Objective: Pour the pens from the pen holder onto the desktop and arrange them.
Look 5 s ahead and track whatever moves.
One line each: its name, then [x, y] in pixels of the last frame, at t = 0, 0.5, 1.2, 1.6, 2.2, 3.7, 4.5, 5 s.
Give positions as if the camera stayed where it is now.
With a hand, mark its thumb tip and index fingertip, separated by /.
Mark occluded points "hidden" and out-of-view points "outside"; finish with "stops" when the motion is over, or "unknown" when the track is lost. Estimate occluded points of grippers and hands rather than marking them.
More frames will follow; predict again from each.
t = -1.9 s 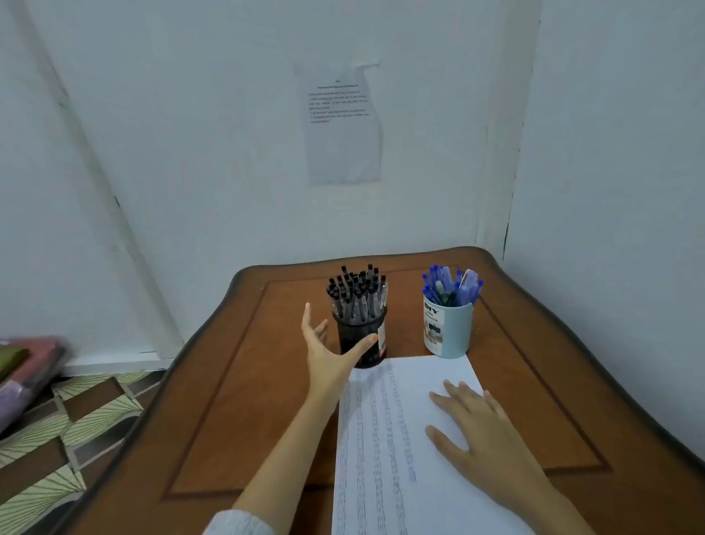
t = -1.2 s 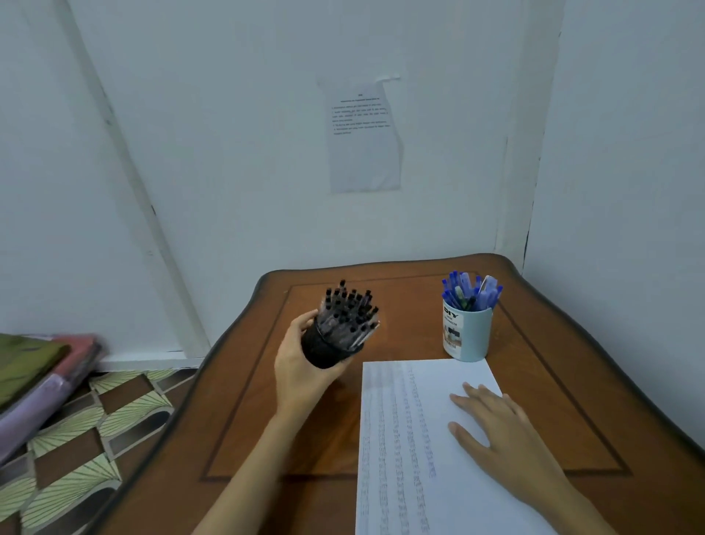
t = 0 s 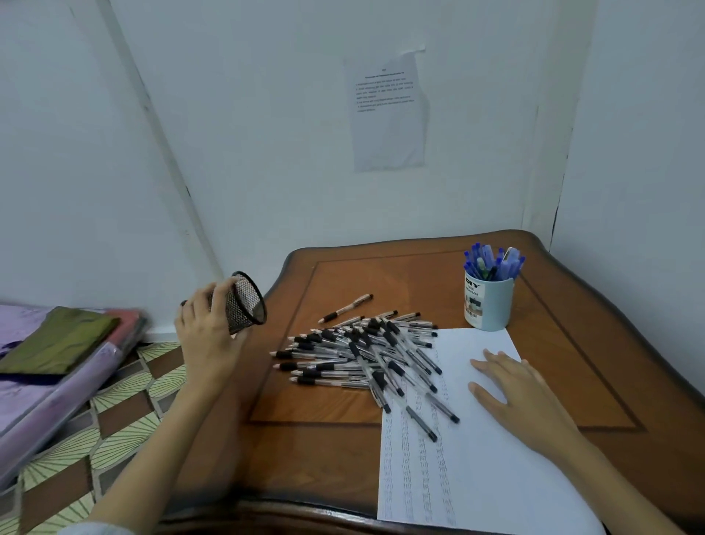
black mesh pen holder: [233, 306] [334, 292] [386, 279] stops
light blue pen holder: [488, 301] [488, 301] [488, 301] [488, 301] [488, 301] [607, 314] [499, 295] [475, 285]
left hand: [253, 328]/[233, 282] [356, 291]/[310, 267] [403, 280]/[365, 261] [410, 331]/[404, 308] [418, 383]/[401, 344] [425, 386]/[403, 347] [433, 369]/[416, 334] [429, 367]/[414, 332]
right hand: [471, 381]/[468, 353] [471, 379]/[468, 353] [474, 372]/[465, 350] [473, 372]/[467, 351] [478, 310]/[522, 280] [617, 348]/[616, 278] [481, 306]/[514, 267] [461, 291]/[493, 266]

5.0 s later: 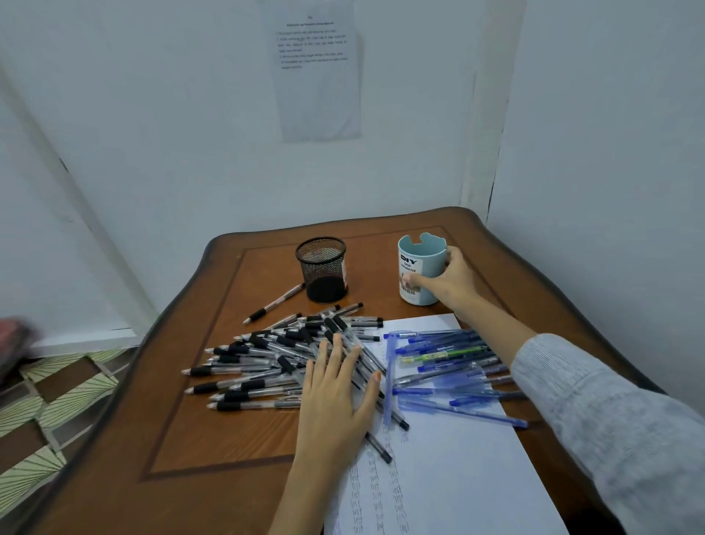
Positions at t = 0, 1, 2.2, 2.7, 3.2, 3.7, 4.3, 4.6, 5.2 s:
bunch of black pens: [282, 363] [282, 363] [282, 363] [282, 363] [282, 363] [291, 373] [264, 359] [239, 350] [245, 352]
bunch of blue pens: [449, 371] [485, 360] [519, 360] [518, 356] [541, 363] [526, 362] stops
left hand: [377, 377]/[358, 332] [359, 369]/[354, 337] [359, 367]/[352, 336] [358, 366]/[354, 336] [358, 366]/[352, 338] [416, 394]/[404, 344] [347, 352]/[352, 329] [309, 351]/[311, 321] [344, 320]/[347, 295]
right hand: [407, 278]/[439, 248] [420, 391]/[402, 383] [440, 348]/[437, 317] [422, 351]/[423, 321] [454, 330]/[446, 317] [436, 373]/[431, 340] [432, 374]/[434, 371] stops

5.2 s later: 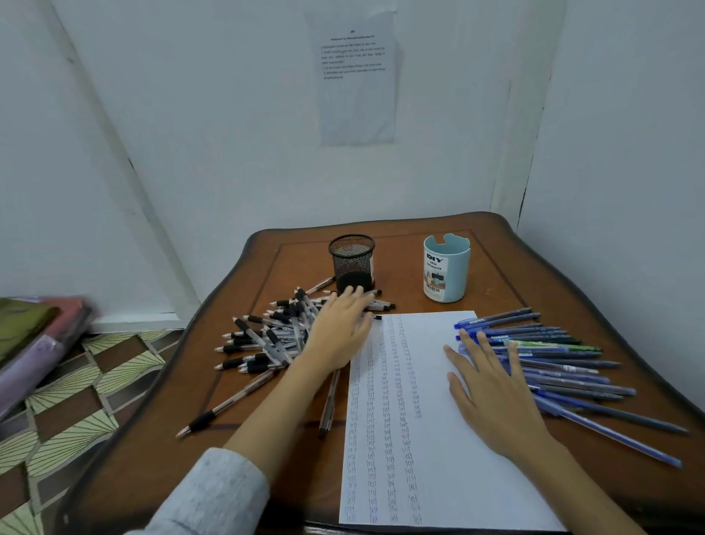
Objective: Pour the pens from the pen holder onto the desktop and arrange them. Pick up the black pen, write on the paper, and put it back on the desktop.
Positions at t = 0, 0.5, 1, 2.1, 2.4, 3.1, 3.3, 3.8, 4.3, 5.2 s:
white sheet with handwriting: [434, 406] [434, 406] [434, 406] [434, 406] [434, 406] [427, 405] [413, 403] stops
black pen with clear barrel: hidden hidden [356, 297] [356, 297] [356, 297] [356, 297] [356, 297] [356, 297] [355, 296] [414, 300]
left hand: [371, 309]/[374, 287] [377, 316]/[378, 295] [341, 302]/[335, 276] [354, 381]/[350, 340] [358, 392]/[361, 360] [362, 405]/[363, 367] [366, 403]/[357, 361] [364, 410]/[356, 366] [362, 402]/[351, 358] [357, 407]/[351, 364]
right hand: [452, 365]/[456, 363] [452, 361]/[456, 361] [452, 363]/[457, 364] [455, 373]/[444, 337] [457, 375]/[453, 357] [446, 390]/[434, 374] [428, 385]/[417, 372] [422, 374]/[412, 361] [380, 302]/[374, 285] [412, 252]/[401, 261]

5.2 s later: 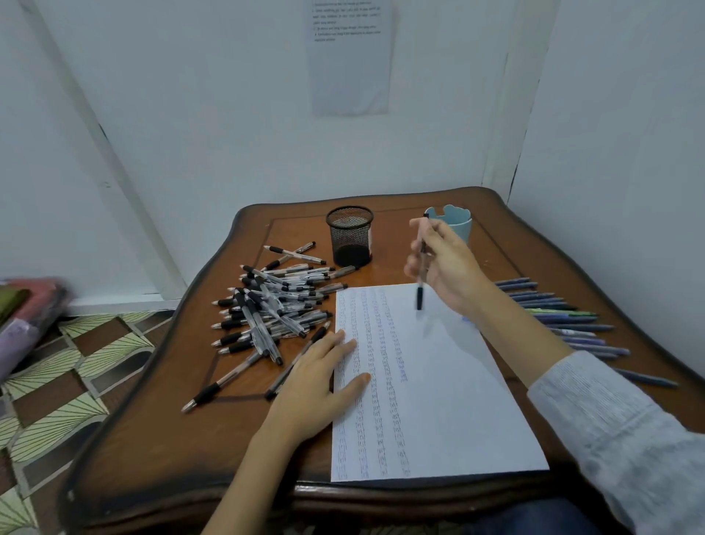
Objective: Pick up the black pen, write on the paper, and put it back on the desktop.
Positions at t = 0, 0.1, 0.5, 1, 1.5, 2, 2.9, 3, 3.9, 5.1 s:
black pen with clear barrel: [422, 268] [435, 284] [465, 333] [444, 345] [443, 341] [445, 341] [444, 340] [446, 340] [430, 352] [399, 258]
right hand: [420, 220]/[408, 230] [429, 222]/[416, 249] [438, 282]/[421, 282] [413, 318]/[421, 347] [410, 351]/[425, 364] [410, 352]/[426, 365] [413, 353]/[426, 364] [413, 352]/[425, 363] [418, 317]/[403, 325] [399, 263]/[404, 257]

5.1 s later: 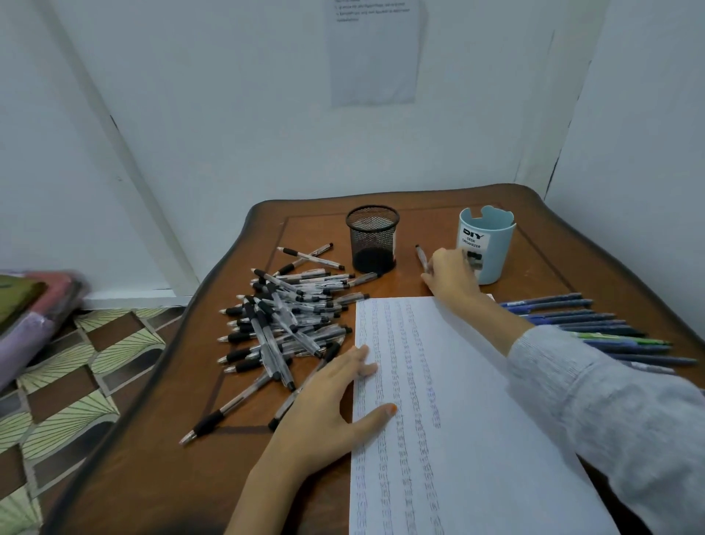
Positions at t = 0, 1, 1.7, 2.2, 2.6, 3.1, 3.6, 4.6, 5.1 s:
black pen with clear barrel: [426, 265] [412, 270] stops
black pen with clear barrel: [355, 282] [398, 273] [496, 360] [490, 383] [493, 383] [490, 384] [494, 385] [502, 374] [480, 391]
right hand: [426, 271]/[432, 264] [409, 246]/[406, 248] [480, 278]/[441, 301] [432, 356]/[438, 387] [451, 384]/[473, 409] [449, 388]/[472, 412] [451, 384]/[471, 408] [469, 344]/[467, 367] [474, 347]/[447, 354]

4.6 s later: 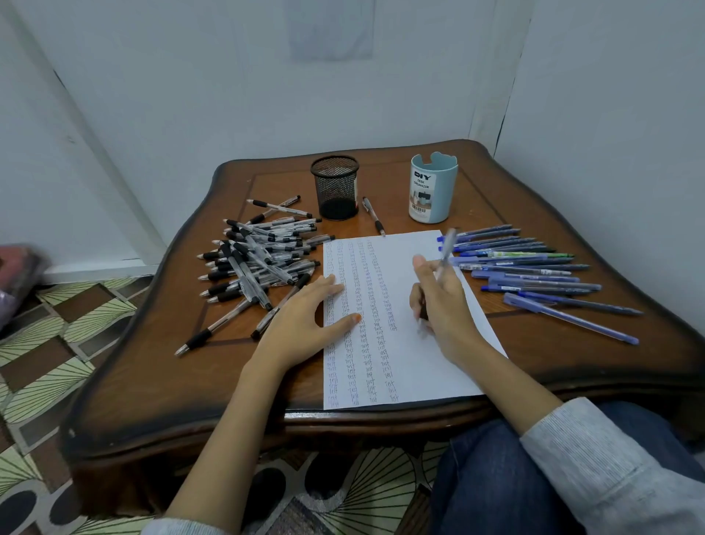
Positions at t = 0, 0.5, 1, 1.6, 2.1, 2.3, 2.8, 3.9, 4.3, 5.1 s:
black pen with clear barrel: [437, 272] [421, 288] [402, 232] [379, 214] [393, 214] stops
black pen with clear barrel: [313, 242] [313, 242] [313, 242] [313, 242] [313, 240] [315, 243] [372, 211] [421, 279] [430, 282] [434, 287]
right hand: [415, 257]/[413, 276] [418, 259]/[398, 269] [402, 242]/[404, 239] [377, 219]/[388, 221] [327, 242]/[324, 232] [331, 240]/[329, 239] [374, 171]/[372, 174] [403, 251]/[389, 283] [382, 273]/[409, 300] [407, 294]/[418, 305]

